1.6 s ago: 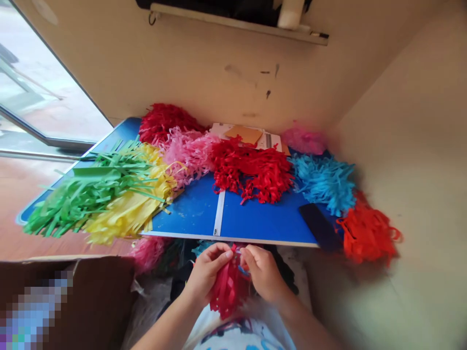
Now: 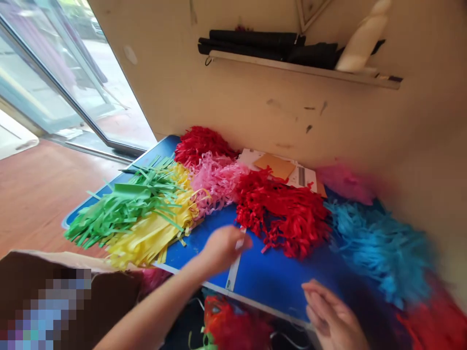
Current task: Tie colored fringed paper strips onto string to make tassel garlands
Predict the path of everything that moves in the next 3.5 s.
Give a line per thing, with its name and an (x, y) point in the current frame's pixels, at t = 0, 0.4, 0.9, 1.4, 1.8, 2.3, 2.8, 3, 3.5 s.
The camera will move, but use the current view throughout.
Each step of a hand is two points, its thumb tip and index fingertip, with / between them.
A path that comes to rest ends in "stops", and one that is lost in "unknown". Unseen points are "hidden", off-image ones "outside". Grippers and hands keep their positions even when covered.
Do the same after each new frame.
white string: (288, 339) hidden hidden hidden (274, 279) hidden hidden hidden hidden
pink fringed paper strip: hidden (218, 182) (236, 191) (227, 198) (224, 217) (218, 217) (237, 248) stops
left hand: (245, 245)/(245, 246) (220, 176)/(222, 173) (228, 213)/(233, 211) (220, 204)/(218, 201) (219, 228)/(216, 225) (221, 247)/(223, 240) (268, 282)/(268, 286) (277, 284)/(271, 295) (277, 292)/(272, 292)
right hand: (319, 291)/(309, 286) (268, 283)/(259, 279) (271, 283)/(263, 276) (273, 295)/(266, 288) (268, 276)/(262, 267) (223, 242)/(221, 235) (276, 285)/(270, 283) (284, 284)/(275, 289) (280, 282)/(274, 275)

